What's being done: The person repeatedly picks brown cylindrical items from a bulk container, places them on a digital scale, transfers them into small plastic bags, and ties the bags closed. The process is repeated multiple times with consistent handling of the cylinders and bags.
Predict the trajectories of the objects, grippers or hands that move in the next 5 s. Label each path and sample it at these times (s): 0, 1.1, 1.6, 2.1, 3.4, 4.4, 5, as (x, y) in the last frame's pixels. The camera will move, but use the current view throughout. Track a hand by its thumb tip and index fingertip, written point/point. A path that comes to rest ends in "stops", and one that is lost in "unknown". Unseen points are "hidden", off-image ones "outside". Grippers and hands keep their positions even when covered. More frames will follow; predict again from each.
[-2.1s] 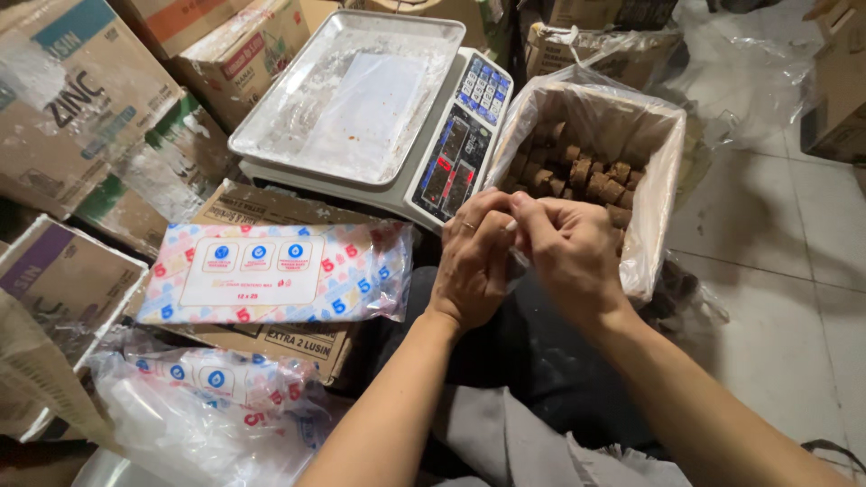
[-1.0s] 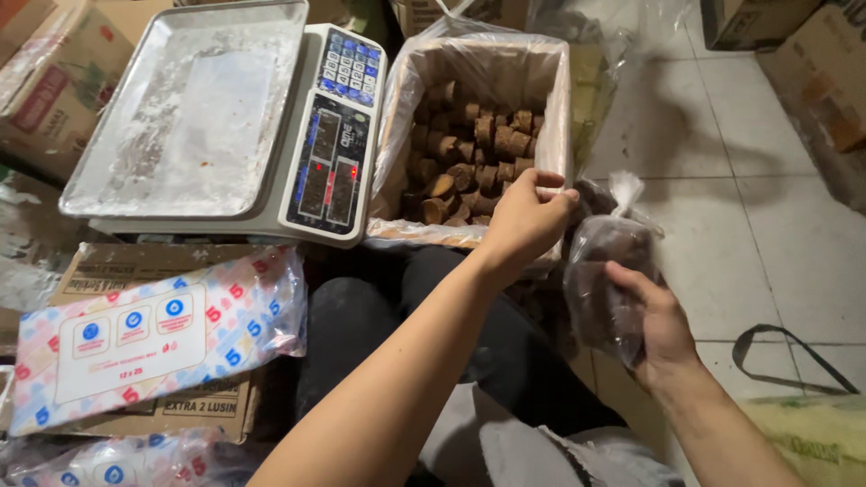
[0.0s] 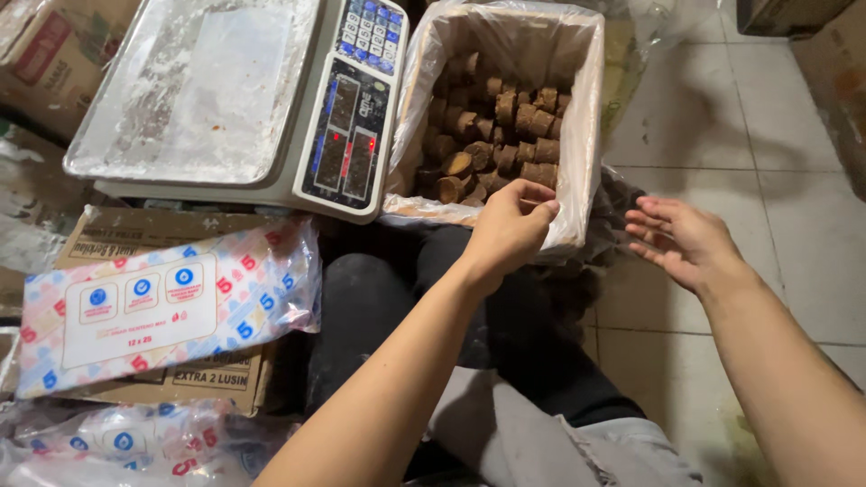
stack of brown cylinders: hidden hidden hidden hidden (189, 115) (205, 129) (205, 129)
left hand: (554, 204)/(551, 200) (333, 259)/(327, 250) (371, 220)/(368, 207) (366, 216)/(359, 201) (368, 219)/(363, 210) (368, 217)/(366, 220) (370, 213)/(369, 221)
right hand: (649, 205)/(643, 203) (421, 192)/(421, 180) (518, 179)/(554, 154) (526, 188)/(561, 162) (168, 108)/(193, 93) (377, 122)/(385, 108) (446, 196)/(452, 181)

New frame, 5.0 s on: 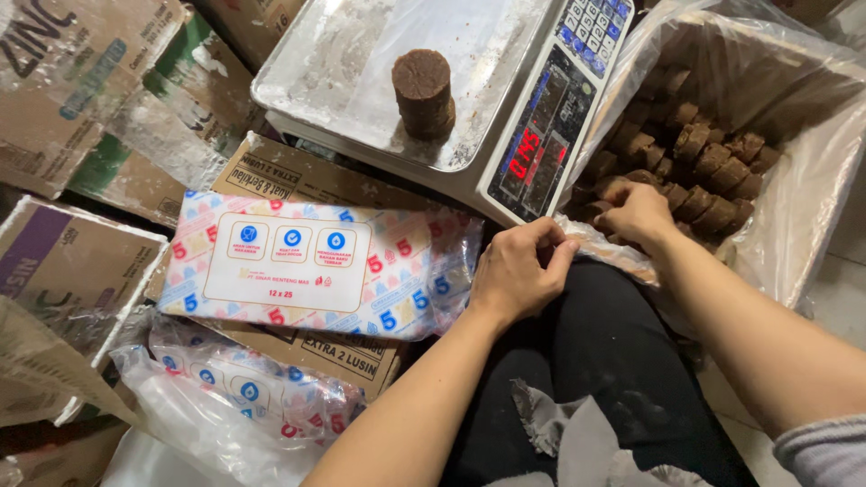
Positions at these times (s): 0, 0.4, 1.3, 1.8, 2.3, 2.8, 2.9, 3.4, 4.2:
brown cylinder with pale top: hidden hidden hidden hidden hidden (665, 41) outside (421, 4) (331, 72)
brown cylinder with yellowish top: hidden hidden hidden hidden hidden (661, 66) (643, 15) (442, 26) (441, 41)
short brown cylinder: hidden hidden hidden hidden hidden (655, 88) (635, 38) (460, 45) (473, 79)
right hand: (601, 220)/(610, 204) (668, 213)/(688, 196) (642, 221)/(690, 196) (624, 159)/(630, 171) (611, 157)/(621, 177) (694, 38)/(685, 48) outside/(672, 10) outside/(459, 4) (487, 2)/(494, 2)

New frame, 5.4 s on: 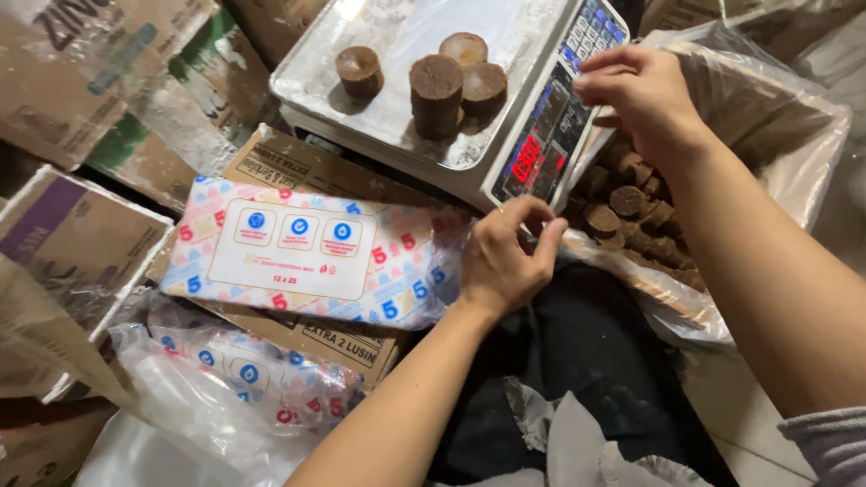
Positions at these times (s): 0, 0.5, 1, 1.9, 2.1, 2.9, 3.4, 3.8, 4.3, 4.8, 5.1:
brown cylinder with pale top: (359, 70) (359, 70) (359, 53) (566, 3) (605, 38) (702, 139) (545, 57) (480, 56) stops
brown cylinder with yellowish top: (463, 51) (463, 51) (463, 51) (463, 51) (463, 51) (462, 46) outside (408, 10) (430, 7) outside (667, 84)
left hand: (562, 218)/(550, 219) (371, 60)/(364, 28) (359, 79)/(351, 44) (568, 20)/outside (594, 58)/outside (490, 41)/(445, 17) outside outside outside (604, 19)/outside (666, 107)/outside
right hand: (585, 82)/(585, 71) (486, 32)/(485, 5) (460, 31)/outside outside (644, 32)/(641, 11) (731, 141)/(732, 135) (575, 54)/(577, 47) (501, 46)/(505, 46) (605, 20)/(603, 17) outside (663, 80)/(653, 82)

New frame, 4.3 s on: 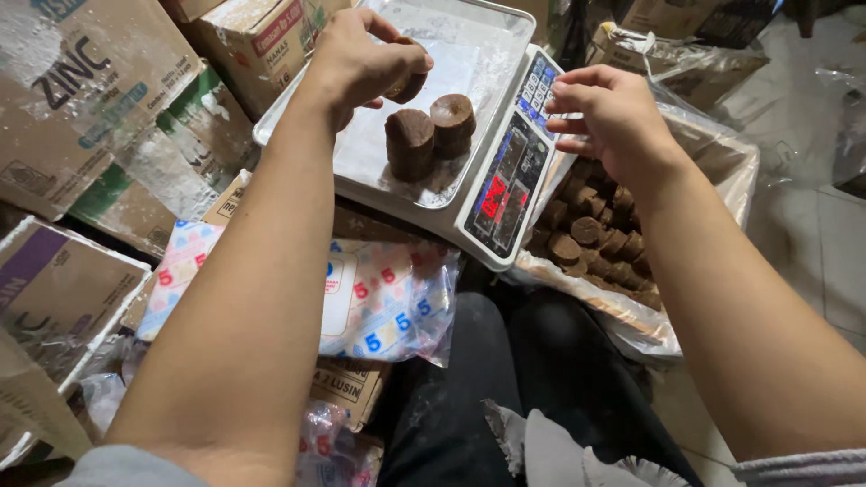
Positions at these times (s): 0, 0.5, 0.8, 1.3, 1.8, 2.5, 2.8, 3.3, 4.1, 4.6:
brown cylinder with yellowish top: (405, 78) (540, 63) (613, 139) hidden hidden hidden hidden hidden hidden hidden
small clear plastic bag: hidden hidden hidden hidden hidden hidden hidden (436, 299) (529, 311) (613, 265)
left hand: (425, 60)/(397, 46) (555, 88)/(523, 39) (616, 158)/(613, 68) (585, 236)/(574, 225) (553, 286)/(558, 269) (436, 319)/(413, 295) (416, 320)/(400, 294) (408, 323)/(395, 302) (664, 276)/(611, 245) (607, 252)/(619, 260)
right hand: (556, 88)/(555, 84) (590, 64)/(559, 74) (610, 136)/(603, 138) (645, 264)/(638, 249) (596, 252)/(594, 248) (445, 294)/(432, 285) (431, 307)/(442, 297) (459, 287)/(461, 292) (658, 294)/(648, 261) (690, 276)/(665, 283)

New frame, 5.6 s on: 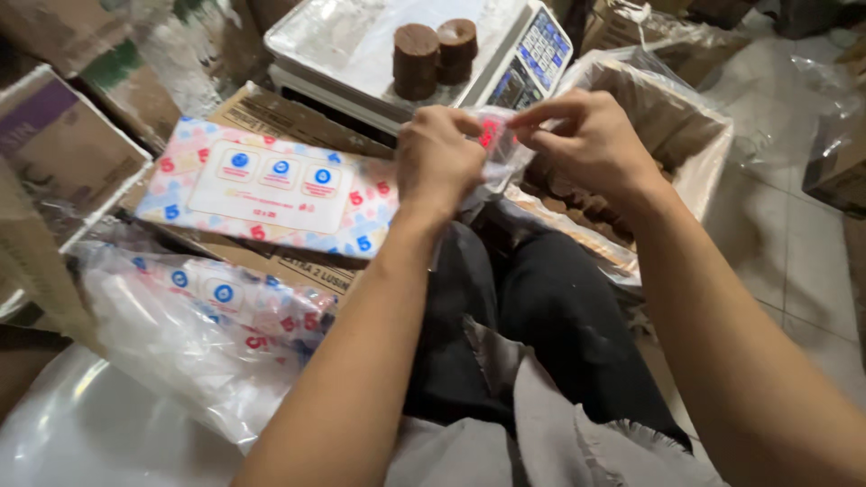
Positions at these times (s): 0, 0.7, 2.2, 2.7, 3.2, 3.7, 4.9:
stack of brown cylinders: (415, 61) (400, 49) (361, 69) (353, 109) (352, 147) (346, 145) (328, 165)
brown cylinder with pale top: (457, 37) (457, 37) (457, 37) (457, 37) (447, 30) (445, 28) (327, 120)
short brown cylinder: (455, 68) (455, 68) (455, 68) (455, 68) (440, 62) (439, 63) (330, 146)
small clear plastic bag: (490, 156) (343, 98) (359, 137) (355, 153) (347, 146) (341, 144) (340, 164)
left hand: (476, 139)/(483, 126) (309, 110)/(321, 81) (347, 118)/(357, 80) (347, 122)/(355, 92) (337, 121)/(336, 97) (326, 125)/(327, 100) (308, 112)/(329, 101)
right hand: (524, 137)/(514, 123) (390, 78)/(411, 8) (348, 108)/(345, 23) (335, 128)/(341, 93) (426, 67)/outside (432, 60)/outside (383, 139)/(380, 142)

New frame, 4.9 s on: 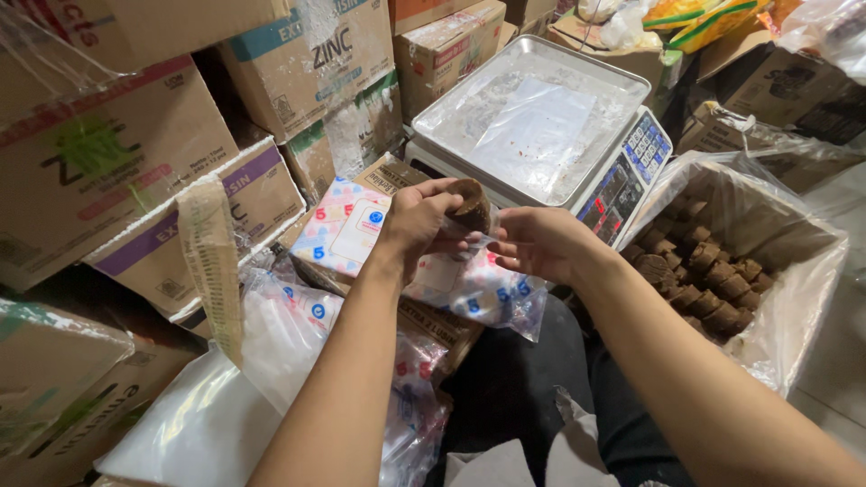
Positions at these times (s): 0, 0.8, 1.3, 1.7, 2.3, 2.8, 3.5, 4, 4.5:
stack of brown cylinders: (457, 237) (481, 226) (462, 229) (473, 250) hidden hidden hidden (564, 298) (592, 232)
brown cylinder with pale top: (467, 203) (480, 199) (467, 186) (507, 212) hidden hidden hidden hidden hidden
short brown cylinder: (461, 222) (481, 211) (467, 205) (494, 229) hidden hidden hidden hidden hidden
small clear plastic bag: (467, 237) (481, 201) (475, 184) (496, 191) (503, 191) (505, 250) (514, 246) (578, 268) (583, 217)
left hand: (456, 196)/(470, 188) (444, 151)/(436, 126) (470, 96)/(462, 78) (462, 113)/(449, 86) (538, 210)/(503, 160) (541, 200)/(537, 195) (533, 255)/(530, 229) (606, 171)/(598, 162) (513, 161)/(513, 166)
right hand: (503, 220)/(500, 223) (523, 151)/(519, 131) (547, 113)/(543, 86) (575, 96)/(581, 60) (508, 137)/(514, 139) (533, 192)/(486, 147) (563, 238)/(566, 245) (633, 177)/(594, 179) (535, 206)/(523, 193)

